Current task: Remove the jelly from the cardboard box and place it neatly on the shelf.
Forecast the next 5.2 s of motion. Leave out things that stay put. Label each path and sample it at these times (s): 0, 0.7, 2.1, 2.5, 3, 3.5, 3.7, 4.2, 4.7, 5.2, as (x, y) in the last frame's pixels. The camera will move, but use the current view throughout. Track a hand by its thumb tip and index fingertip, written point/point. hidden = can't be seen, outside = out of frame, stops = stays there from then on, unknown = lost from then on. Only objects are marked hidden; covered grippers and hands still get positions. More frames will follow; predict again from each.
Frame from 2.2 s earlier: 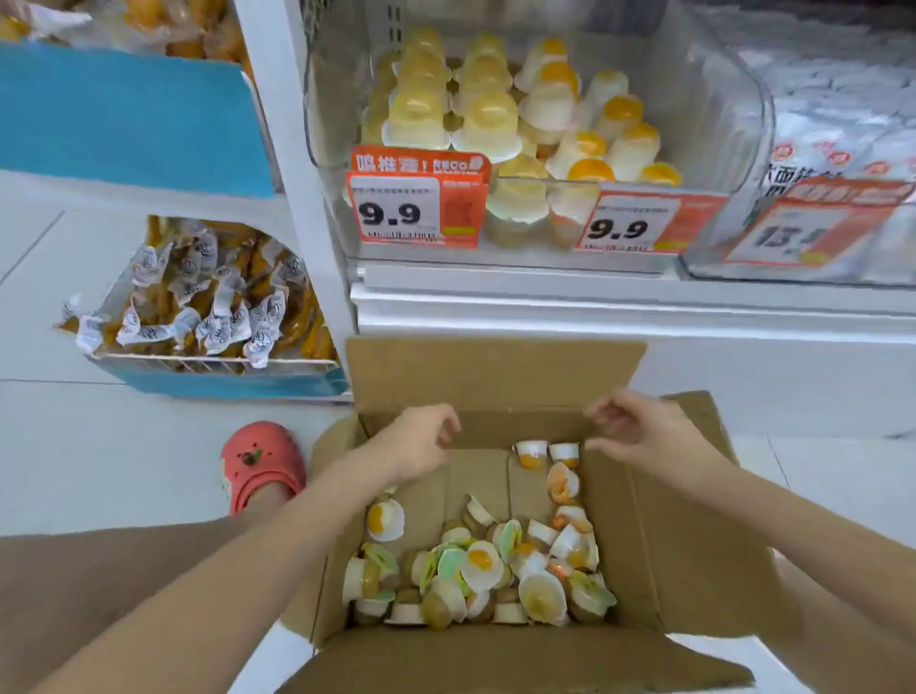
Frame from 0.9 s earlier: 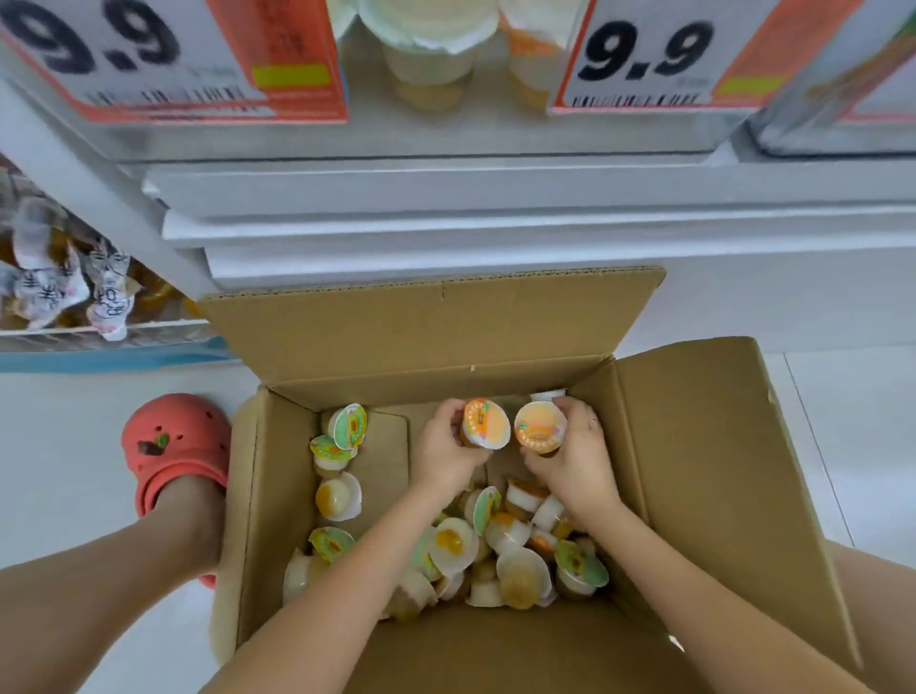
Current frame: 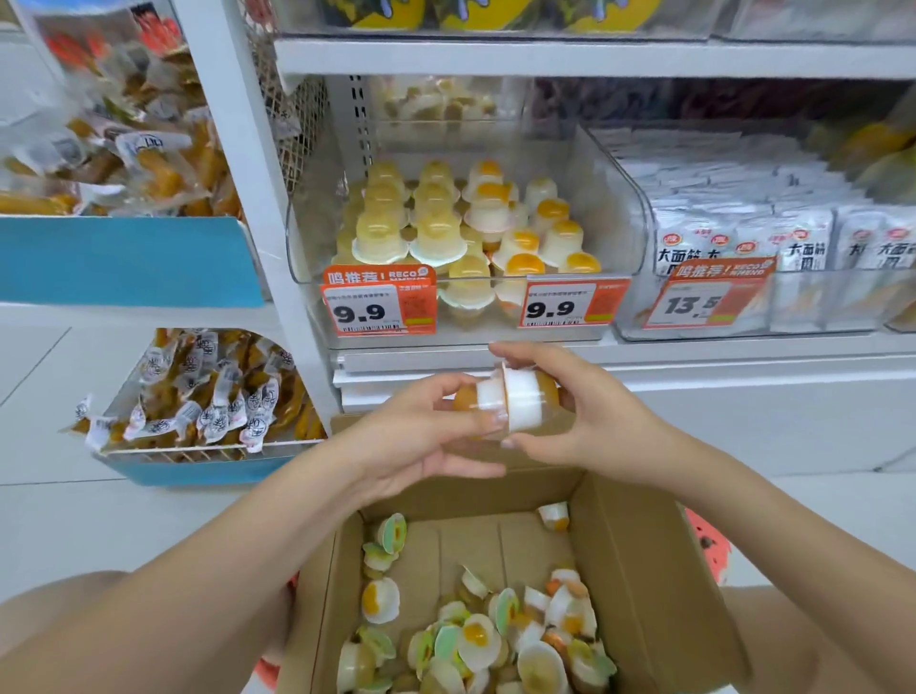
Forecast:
orange jelly cup: (482, 396) (476, 355) hidden hidden hidden hidden hidden hidden hidden hidden
orange jelly cup: (531, 396) (531, 337) (494, 234) stops
orange jelly cup: (478, 641) (478, 641) (478, 641) (481, 639) (472, 590) (470, 399) (458, 364) (470, 373) (471, 385) (470, 413)
orange jelly cup: (565, 611) (565, 611) (565, 611) (561, 606) (554, 572) (529, 413) (520, 386) (523, 377) (527, 394) (523, 409)
left hand: (507, 424)/(509, 393) (493, 334)/(497, 350) (407, 513)/(415, 500) (475, 634)/(485, 597) (480, 612)/(479, 571) (456, 440)/(479, 372) (450, 411)/(467, 341) (493, 391)/(489, 351) (507, 403)/(506, 373) (500, 416)/(525, 403)
right hand: (501, 444)/(486, 352) (498, 368)/(495, 303) (552, 459)/(551, 445) (565, 606)/(558, 578) (543, 591)/(549, 538) (524, 443)/(527, 359) (513, 419)/(509, 343) (495, 406)/(478, 338) (478, 440)/(487, 324) (474, 473)/(472, 350)

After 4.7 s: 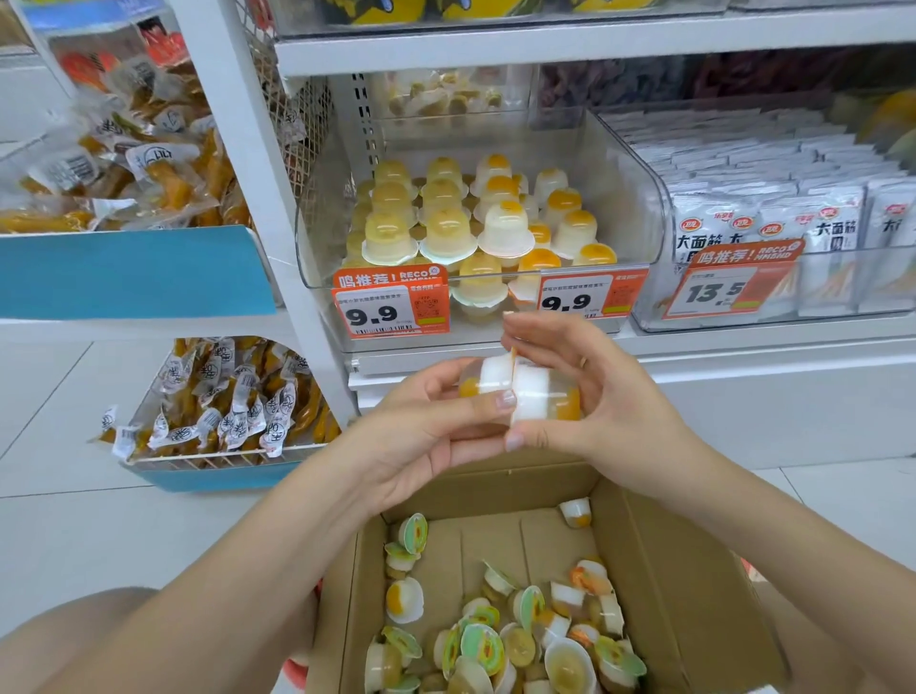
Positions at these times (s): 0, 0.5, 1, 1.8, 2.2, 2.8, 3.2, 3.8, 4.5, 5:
orange jelly cup: (488, 386) (486, 417) (484, 397) hidden hidden hidden hidden hidden hidden hidden
orange jelly cup: (547, 395) (542, 411) (542, 388) (540, 150) (538, 161) (537, 170) stops
orange jelly cup: (591, 578) (591, 578) (591, 578) (591, 578) (591, 578) (591, 578) (591, 578) (580, 576) (589, 581) (550, 543)
green-lidded jelly cup: hidden hidden hidden hidden hidden hidden hidden hidden (442, 644) (475, 579)
left hand: (526, 404)/(523, 372) (519, 418)/(544, 403) (530, 395)/(540, 373) (436, 352)/(442, 316) (434, 356)/(437, 314) (432, 354)/(438, 313) (424, 383)/(432, 335) (451, 620)/(454, 595) (491, 680)/(462, 670) (472, 607)/(477, 567)
right hand: (497, 443)/(502, 323) (495, 477)/(487, 351) (505, 436)/(497, 341) (536, 185)/(536, 159) (534, 198)/(535, 176) (533, 207)/(530, 180) (555, 228)/(552, 176) (570, 597)/(553, 556) (583, 574)/(567, 565) (555, 577)/(538, 525)

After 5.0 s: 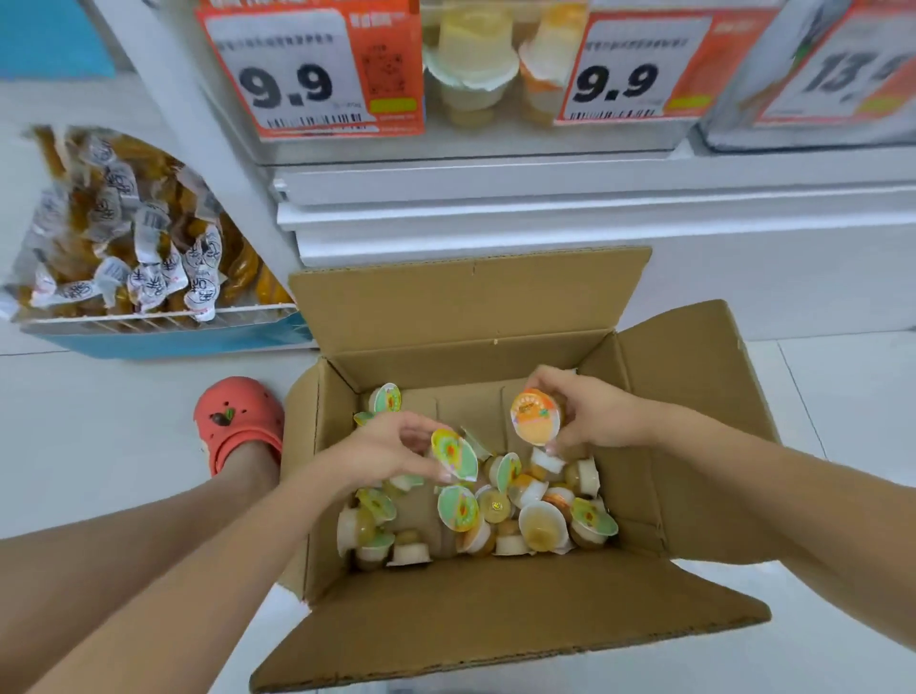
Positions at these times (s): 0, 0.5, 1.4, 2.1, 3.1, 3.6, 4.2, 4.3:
orange jelly cup: (535, 416) (538, 324) (508, 369) (523, 379) (493, 403) (540, 343) (615, 287) (621, 280)
orange jelly cup: (375, 463) (375, 463) (375, 463) hidden (393, 462) (457, 365) (538, 312) (537, 304)
green-lidded jelly cup: (452, 455) (497, 377) (409, 508) stops
green-lidded jelly cup: (353, 528) (353, 528) hidden (424, 420) (453, 399) stops
left hand: (449, 485)/(456, 443) (492, 437)/(498, 344) (363, 525)/(384, 488) (428, 397)/(434, 407) (399, 473)/(382, 460) (420, 414)/(473, 352) (571, 299)/(557, 266) (594, 280)/(564, 265)
right hand: (542, 454)/(526, 401) (534, 392)/(533, 300) (514, 408)/(503, 354) (526, 428)/(516, 365) (490, 437)/(489, 392) (539, 412)/(525, 326) (557, 393)/(538, 221) (576, 389)/(532, 215)

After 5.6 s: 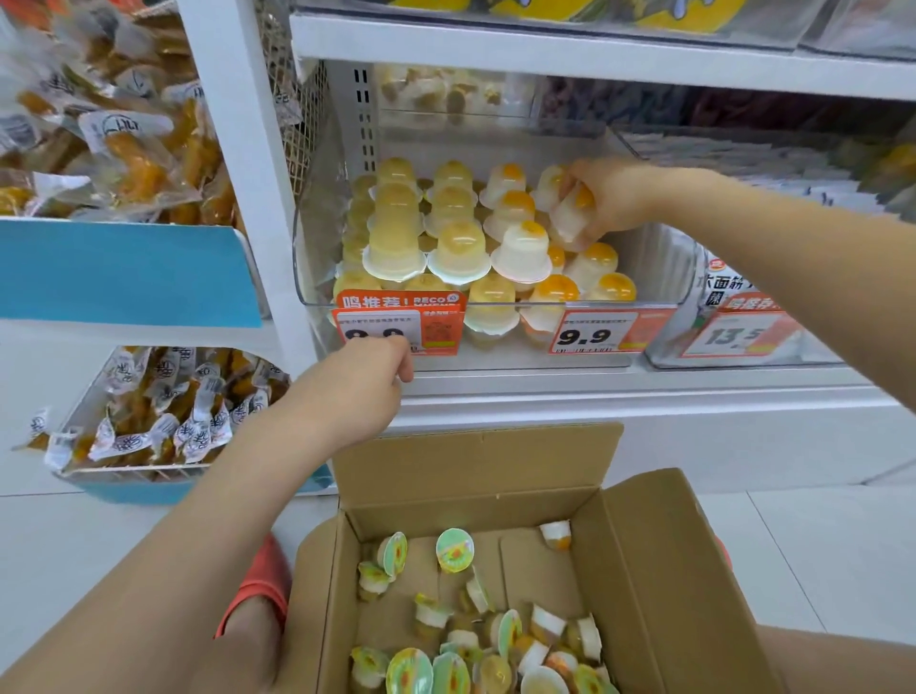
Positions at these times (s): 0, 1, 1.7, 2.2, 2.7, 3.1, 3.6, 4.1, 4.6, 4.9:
orange jelly cup: outside outside (484, 680) (491, 658) (521, 489) (512, 463) (519, 485) (522, 460) (615, 278) (587, 248)
orange jelly cup: (545, 624) (545, 624) (543, 624) (541, 582) (586, 486) (571, 466) (584, 487) (589, 459) (671, 273) (603, 210)
left hand: (378, 369)/(407, 373) (414, 463)/(444, 455) outside/(487, 674) (497, 669)/(486, 628) (530, 455)/(539, 484) (534, 446)/(537, 434) (577, 514)/(567, 472) (594, 519)/(581, 461) (490, 440)/(474, 364) (448, 401)/(443, 331)
right hand: (570, 253)/(563, 193) (605, 397)/(598, 351) (561, 630)/(528, 600) (524, 586)/(541, 567) (603, 446)/(557, 457) (549, 504)/(532, 422) (549, 532)/(529, 437) (550, 529)/(535, 405) (613, 307)/(634, 234) (579, 257)/(581, 197)

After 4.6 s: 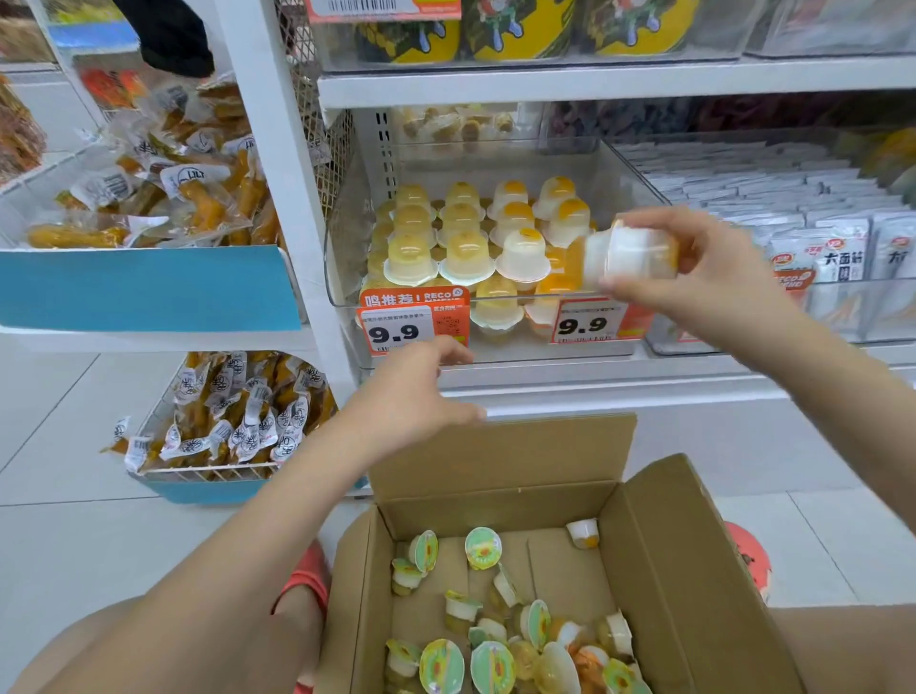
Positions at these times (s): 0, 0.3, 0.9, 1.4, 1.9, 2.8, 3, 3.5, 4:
orange jelly cup: (588, 260) (572, 244) hidden hidden hidden hidden hidden hidden hidden
orange jelly cup: (641, 255) (589, 211) (579, 253) stops
green-lidded jelly cup: (461, 608) (461, 608) (461, 608) (461, 608) (461, 608) (484, 539) (505, 471) (501, 429) (492, 433)
green-lidded jelly cup: (502, 588) (502, 588) (502, 588) (502, 588) (502, 588) (528, 539) (553, 489) (548, 430) (541, 424)
left hand: (494, 412)/(480, 351) (459, 384)/(454, 324) (451, 389)/(453, 339) (453, 426)/(462, 381) (434, 614)/(434, 602) (502, 561)/(482, 507) (527, 502)/(505, 451) (533, 454)/(519, 419) (517, 431)/(526, 421)
right hand: (590, 287)/(608, 225) (571, 252)/(571, 202) (572, 292)/(570, 237) (590, 305)/(587, 266) (525, 612)/(510, 560) (512, 567)/(506, 524) (550, 522)/(522, 432) (526, 476)/(513, 399) (519, 472)/(496, 394)

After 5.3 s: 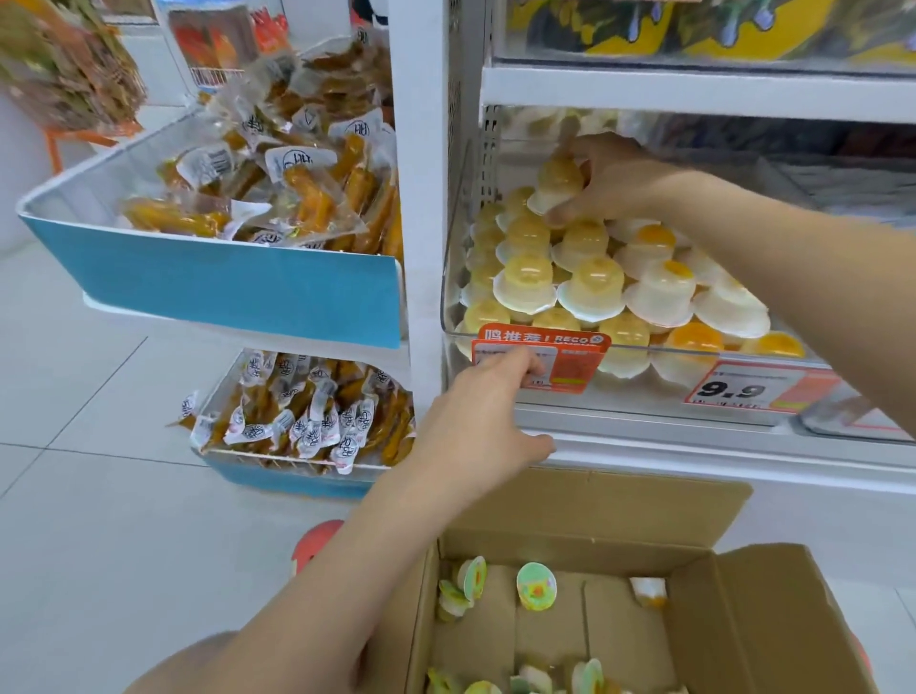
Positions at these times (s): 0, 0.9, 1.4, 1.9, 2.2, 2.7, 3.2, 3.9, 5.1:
green-lidded jelly cup: outside outside outside outside outside (504, 649) (496, 665) (510, 689) hidden
green-lidded jelly cup: outside outside outside outside outside (559, 653) (549, 654) (554, 675) (562, 209)
left hand: (560, 437)/(548, 366) (515, 621)/(521, 562) outside/(479, 664) outside/(499, 685) outside (518, 652)/(517, 628) (510, 632)/(514, 619) (539, 657)/(539, 658) (504, 498)/(475, 463)
right hand: (541, 217)/(552, 148) (629, 650)/(630, 601) outside/(539, 678) outside outside/(517, 675) (550, 690)/(542, 623) outside/(546, 631) outside/(517, 636) (542, 258)/(580, 186)

